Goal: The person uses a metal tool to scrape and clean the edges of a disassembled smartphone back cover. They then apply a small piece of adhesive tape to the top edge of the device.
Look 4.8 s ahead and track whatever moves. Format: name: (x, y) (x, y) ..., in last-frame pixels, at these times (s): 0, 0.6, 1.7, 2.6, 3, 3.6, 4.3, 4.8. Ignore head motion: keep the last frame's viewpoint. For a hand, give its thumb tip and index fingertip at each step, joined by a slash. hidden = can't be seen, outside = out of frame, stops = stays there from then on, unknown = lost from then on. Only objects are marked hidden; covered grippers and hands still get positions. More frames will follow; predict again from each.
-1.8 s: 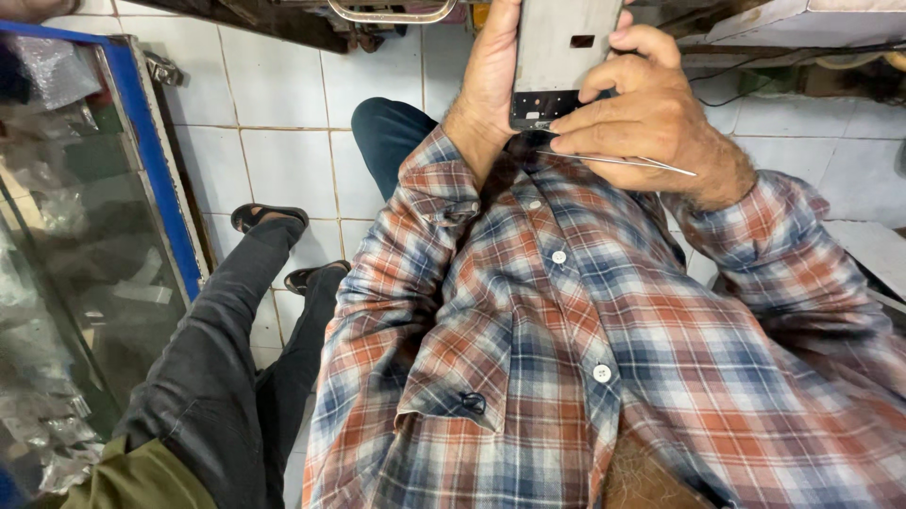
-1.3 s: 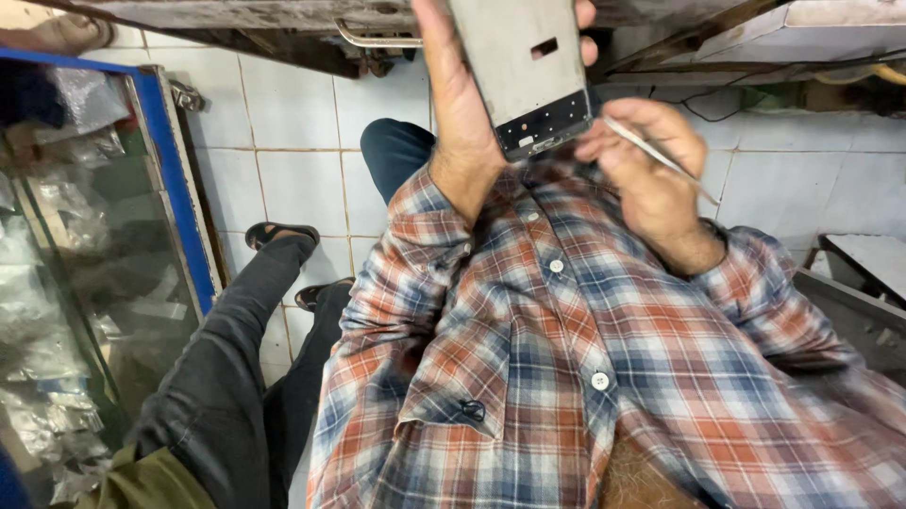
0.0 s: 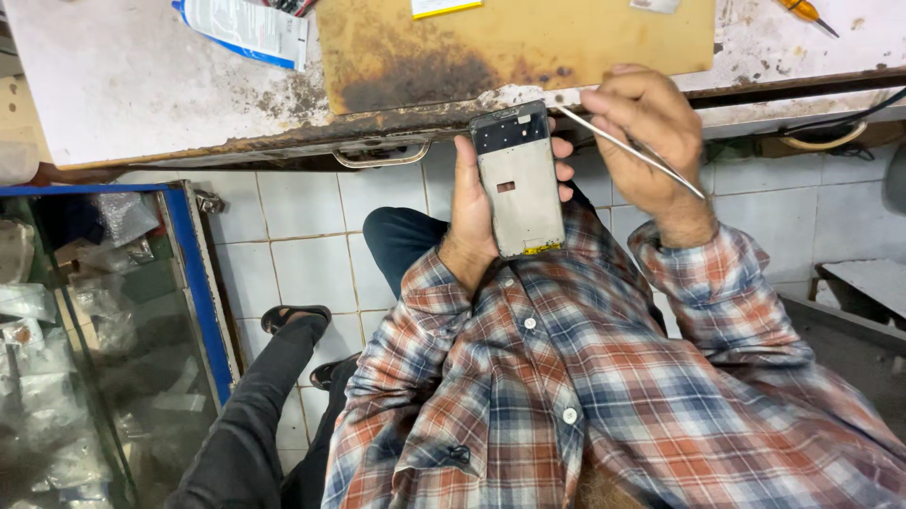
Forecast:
metal tweezers: (631, 150) (591, 160) (590, 161) (582, 158) (580, 161) (580, 158) stops
left hand: (450, 137)/(548, 125) (450, 136)/(549, 145) (458, 138)/(554, 144) (457, 139)/(547, 141) stops
right hand: (587, 112)/(586, 91) (553, 125)/(560, 117) (555, 121)/(558, 114) (559, 128)/(548, 112) (551, 115)/(551, 110) (551, 118)/(547, 110) (541, 120)/(544, 111) (537, 123)/(539, 121)

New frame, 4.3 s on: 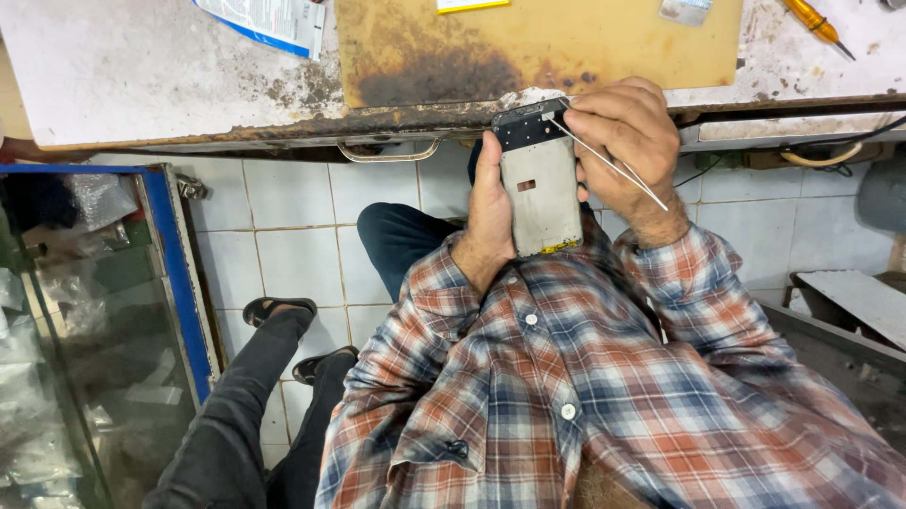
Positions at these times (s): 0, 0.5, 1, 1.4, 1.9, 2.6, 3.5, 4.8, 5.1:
metal tweezers: (609, 163) (603, 159) (597, 161) (597, 163) (597, 161) (600, 179) (570, 175) stops
left hand: (478, 132)/(568, 142) (476, 131)/(564, 141) (473, 129)/(560, 141) (474, 130)/(560, 142) (475, 127)/(561, 139) (481, 127)/(547, 124) stops
right hand: (568, 124)/(574, 116) (564, 127)/(568, 125) (559, 131)/(565, 129) (557, 137)/(563, 133) (565, 134)/(568, 128) (566, 137)/(574, 133) (538, 144)/(540, 138) (534, 139)/(536, 133) (532, 136)/(531, 132)

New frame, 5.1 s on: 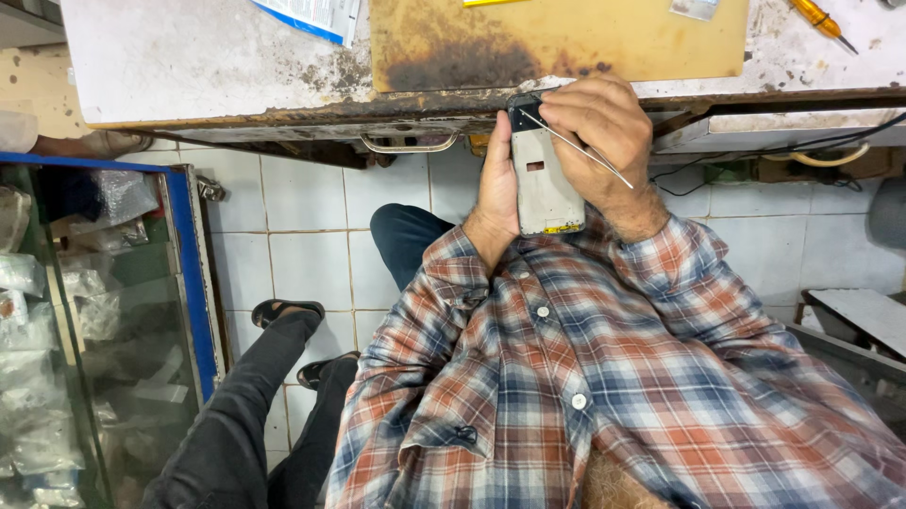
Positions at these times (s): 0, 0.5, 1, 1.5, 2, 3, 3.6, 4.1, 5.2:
metal tweezers: (576, 147) (578, 144) (580, 143) (585, 142) (573, 141) (576, 139) (573, 146) (572, 161) (556, 187)
left hand: (499, 117)/(554, 117) (502, 116)/(565, 120) (503, 116)/(567, 121) (501, 117)/(567, 120) (498, 114)/(573, 126) (506, 117)/(574, 128) (502, 126)/(568, 136) (503, 132)/(557, 136) (496, 131)/(544, 133)
right hand: (545, 114)/(546, 108) (541, 117)/(538, 109) (539, 111)/(539, 107) (545, 110)/(545, 106) (533, 119)/(534, 113) (529, 115)/(530, 112) (525, 125)/(524, 120) (523, 145)/(528, 141) (514, 173)/(518, 171)

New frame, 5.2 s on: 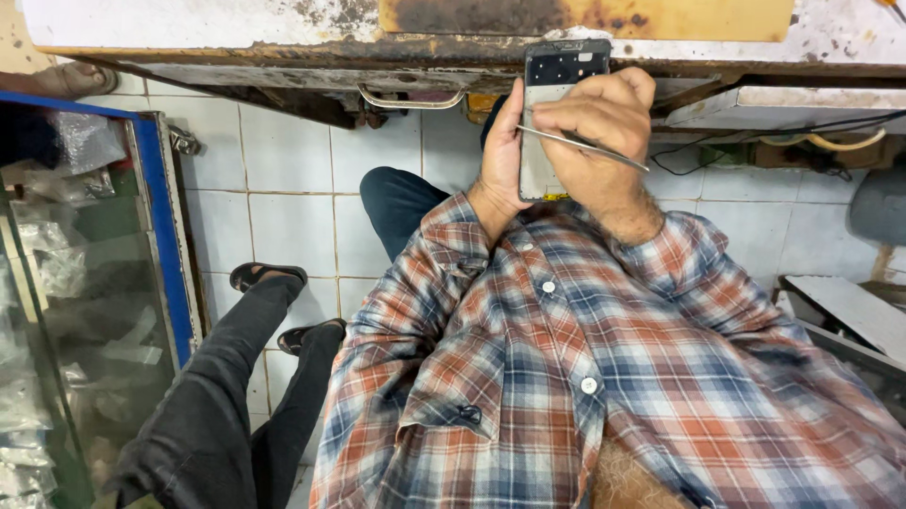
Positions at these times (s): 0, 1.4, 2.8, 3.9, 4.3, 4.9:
gray and black smartphone frame: (562, 120) (565, 108) (567, 108) (563, 101) stops
metal tweezers: (583, 147) (585, 170) (586, 189) (582, 189) (577, 193) (574, 192)
left hand: (515, 86)/(568, 91) (518, 74)/(586, 78) (520, 63)/(593, 65) (518, 62)/(588, 53) (512, 66)/(582, 57) (520, 64)/(557, 74)
right hand: (537, 130)/(544, 127) (542, 148)/(543, 150) (536, 172)/(541, 174) (526, 171)/(536, 174) (528, 182)/(530, 185) (527, 185)/(525, 187)

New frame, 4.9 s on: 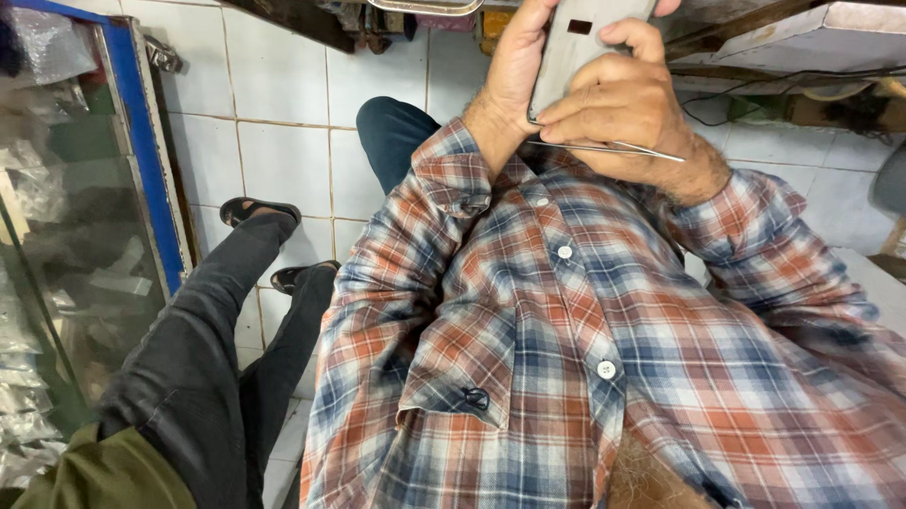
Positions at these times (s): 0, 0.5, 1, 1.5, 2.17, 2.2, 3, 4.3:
metal tweezers: (607, 148) (621, 148) (619, 164) (632, 170) (631, 164) (638, 168) (625, 165) (682, 147)
left hand: outside outside/(608, 3) outside outside outside outside outside outside
right hand: (551, 138)/(549, 141) (569, 147)/(562, 142) (561, 147)/(559, 142) (575, 148)/(570, 139) (575, 148)/(581, 143) (576, 147)/(583, 143) (583, 149)/(580, 140) (619, 139)/(623, 132)

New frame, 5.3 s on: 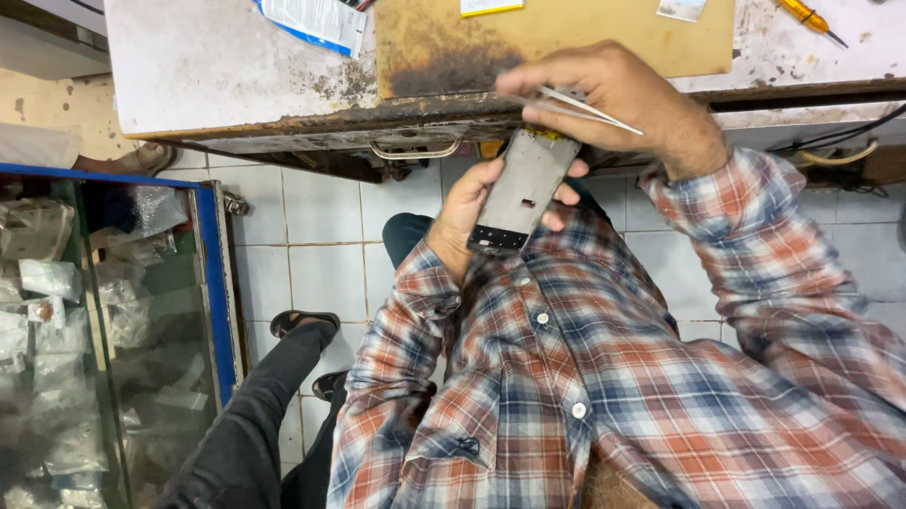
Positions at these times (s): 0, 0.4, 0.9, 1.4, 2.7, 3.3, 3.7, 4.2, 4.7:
gray and black smartphone frame: (524, 188) (541, 174) stops
metal tweezers: (580, 112) (609, 144) (594, 143) (584, 138) (584, 137) (580, 137) (582, 139) stops
left hand: (500, 151)/(563, 147) (498, 124)/(570, 133) stops
right hand: (527, 116)/(507, 87) (555, 125)/(559, 113) (552, 125)/(558, 118) (545, 124)/(547, 115) (537, 124)/(542, 117) (535, 125)/(540, 115) (533, 127)/(540, 118) stops

